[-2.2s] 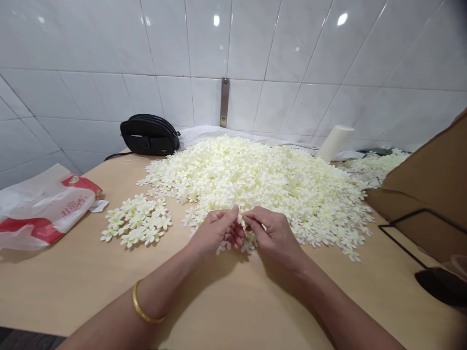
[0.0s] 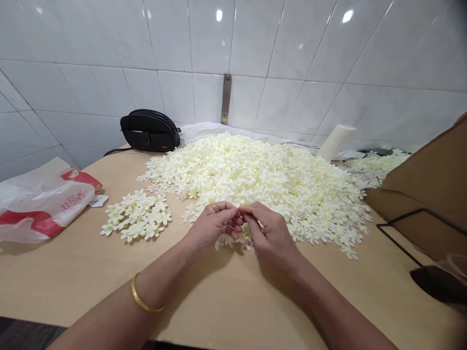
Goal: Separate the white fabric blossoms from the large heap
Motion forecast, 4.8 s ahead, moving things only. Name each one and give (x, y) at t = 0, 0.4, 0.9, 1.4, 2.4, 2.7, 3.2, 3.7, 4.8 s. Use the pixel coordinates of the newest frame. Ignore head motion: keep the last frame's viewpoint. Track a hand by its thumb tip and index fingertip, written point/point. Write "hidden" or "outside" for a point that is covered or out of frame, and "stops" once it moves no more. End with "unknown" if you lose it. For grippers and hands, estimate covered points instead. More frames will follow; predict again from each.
white fabric blossom stack: hidden hidden (241, 240) (239, 212) (238, 217) (234, 214) (237, 210) (236, 206) (245, 215)
left hand: (241, 208)/(239, 216) (230, 202)/(229, 213) (231, 203)/(229, 214) (239, 205)/(237, 212) (240, 220)/(234, 219) (238, 221)/(238, 210) (243, 212)/(233, 220) (240, 209)/(235, 222) (244, 214)/(236, 224)
right hand: (249, 218)/(235, 217) (249, 235)/(243, 228) (247, 243)/(250, 244) (251, 217)/(243, 220) (245, 222)/(242, 231) (244, 219)/(239, 227) (249, 209)/(243, 209) (253, 207)/(246, 208) (250, 211)/(251, 222)

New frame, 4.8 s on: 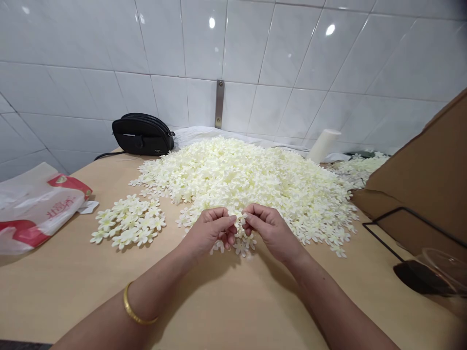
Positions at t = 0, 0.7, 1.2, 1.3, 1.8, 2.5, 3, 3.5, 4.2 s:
white fabric blossom stack: (239, 219) (231, 221) (232, 212) (233, 213) (238, 216) hidden hidden hidden hidden
white fabric blossom stack: hidden hidden hidden hidden hidden hidden hidden (255, 154) (242, 198)
left hand: (238, 218)/(230, 228) (232, 216)/(220, 218) (236, 216)/(231, 217) (237, 216)/(233, 218) (237, 213)/(232, 222) (237, 214)/(235, 218) (232, 208)/(228, 217) (236, 211)/(234, 221) (237, 180)/(246, 188)
right hand: (244, 215)/(245, 226) (254, 207)/(253, 216) (252, 209)/(243, 210) (251, 206)/(242, 206) (242, 214)/(244, 222) (250, 202)/(261, 219) (249, 147)/(260, 162) (255, 150)/(264, 162) (247, 203)/(240, 199)

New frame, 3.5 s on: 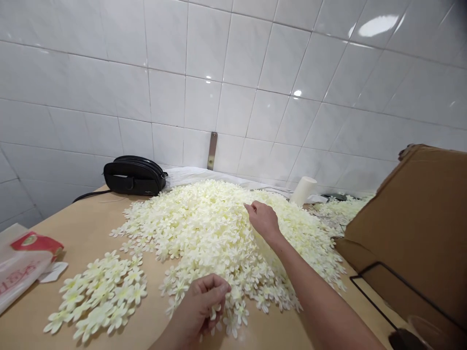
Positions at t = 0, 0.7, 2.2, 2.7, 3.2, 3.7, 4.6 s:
white fabric blossom stack: (246, 208) (235, 264) (236, 269) (242, 267) (236, 271) hidden hidden
white fabric blossom stack: hidden hidden hidden hidden hidden (251, 233) (227, 287)
left hand: (229, 282)/(227, 293) (230, 244)/(238, 251) (236, 267)/(230, 275) (242, 273)/(235, 278) (237, 274)/(231, 280) (231, 263)/(227, 278) (221, 254)/(231, 261)
right hand: (246, 204)/(254, 216) (240, 270)/(233, 263) (242, 260)/(234, 265) (244, 260)/(238, 254) (243, 267)/(239, 264) (253, 229)/(254, 242) (236, 295)/(230, 288)

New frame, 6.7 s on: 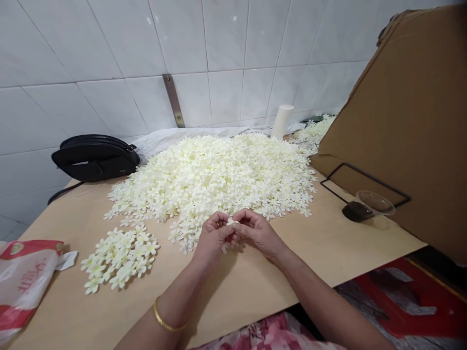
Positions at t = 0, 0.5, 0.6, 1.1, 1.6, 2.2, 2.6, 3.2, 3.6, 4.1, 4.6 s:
white fabric blossom stack: (231, 223) (236, 222) (237, 222) (218, 212) (234, 221) (231, 219) (232, 220) (234, 220) (236, 222) (233, 221) hidden
left hand: (240, 225)/(233, 223) (245, 226)/(239, 222) (242, 224)/(236, 221) (225, 214)/(224, 211) (246, 227)/(241, 215) (235, 220)/(232, 217) (233, 228)/(235, 211) (237, 226)/(232, 212) (233, 225)/(235, 225) (234, 218)/(233, 227) (232, 221)/(230, 227)
right hand: (237, 223)/(238, 224) (240, 218)/(245, 228) (244, 214)/(248, 227) (252, 210)/(250, 217) (241, 221)/(242, 224) (241, 223)/(231, 220) (241, 223)/(233, 226) (242, 220)/(242, 229) (246, 219)/(240, 224) (244, 224)/(234, 225) (247, 216)/(242, 222)

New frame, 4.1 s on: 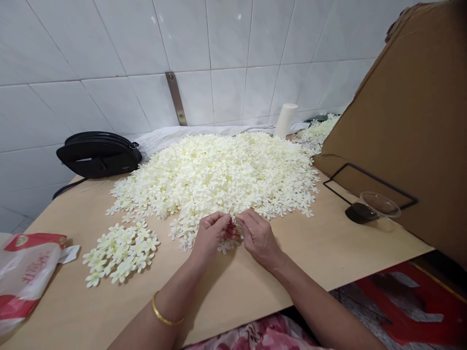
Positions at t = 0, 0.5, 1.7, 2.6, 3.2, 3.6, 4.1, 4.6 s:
single white fabric blossom: hidden hidden hidden (232, 266) (232, 266) (233, 266) (242, 246) hidden
left hand: (233, 216)/(232, 225) (231, 219)/(229, 225) (220, 211)/(223, 216) (218, 209)/(221, 216) (209, 204)/(207, 208) (204, 203)/(199, 198) (204, 203)/(200, 196) (206, 203)/(201, 200)
right hand: (244, 223)/(234, 223) (247, 215)/(242, 220) (228, 195)/(224, 202) (218, 204)/(220, 209) (243, 258)/(238, 253) (242, 261)/(242, 267) (246, 242)/(245, 250) (217, 163)/(215, 165)

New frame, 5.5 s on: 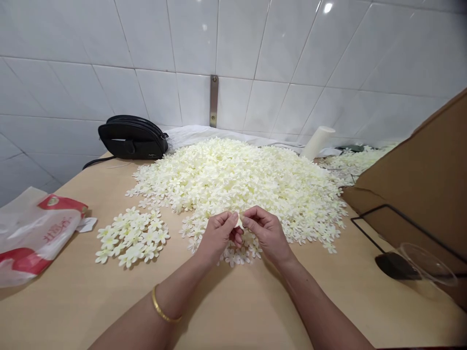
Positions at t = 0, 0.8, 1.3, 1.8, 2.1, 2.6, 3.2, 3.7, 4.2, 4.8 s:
white fabric blossom stack: hidden hidden hidden (256, 178) (238, 218) (239, 222) (241, 221) (242, 218) (248, 215) (243, 216)
left hand: (239, 213)/(241, 228) (246, 222)/(245, 227) (239, 217)/(236, 225) (234, 212)/(232, 220) (238, 215)/(236, 227) (238, 213)/(237, 228) (240, 215)/(236, 226) (243, 218)/(241, 224) (235, 219)/(228, 220) (243, 221)/(241, 223)
right hand: (245, 218)/(244, 222) (252, 218)/(250, 228) (265, 184)/(261, 190) (260, 178)/(253, 177) (247, 220)/(240, 220) (246, 221)/(241, 229) (249, 220)/(243, 224) (250, 220)/(242, 227) (255, 213)/(250, 220) (252, 216)/(243, 208)

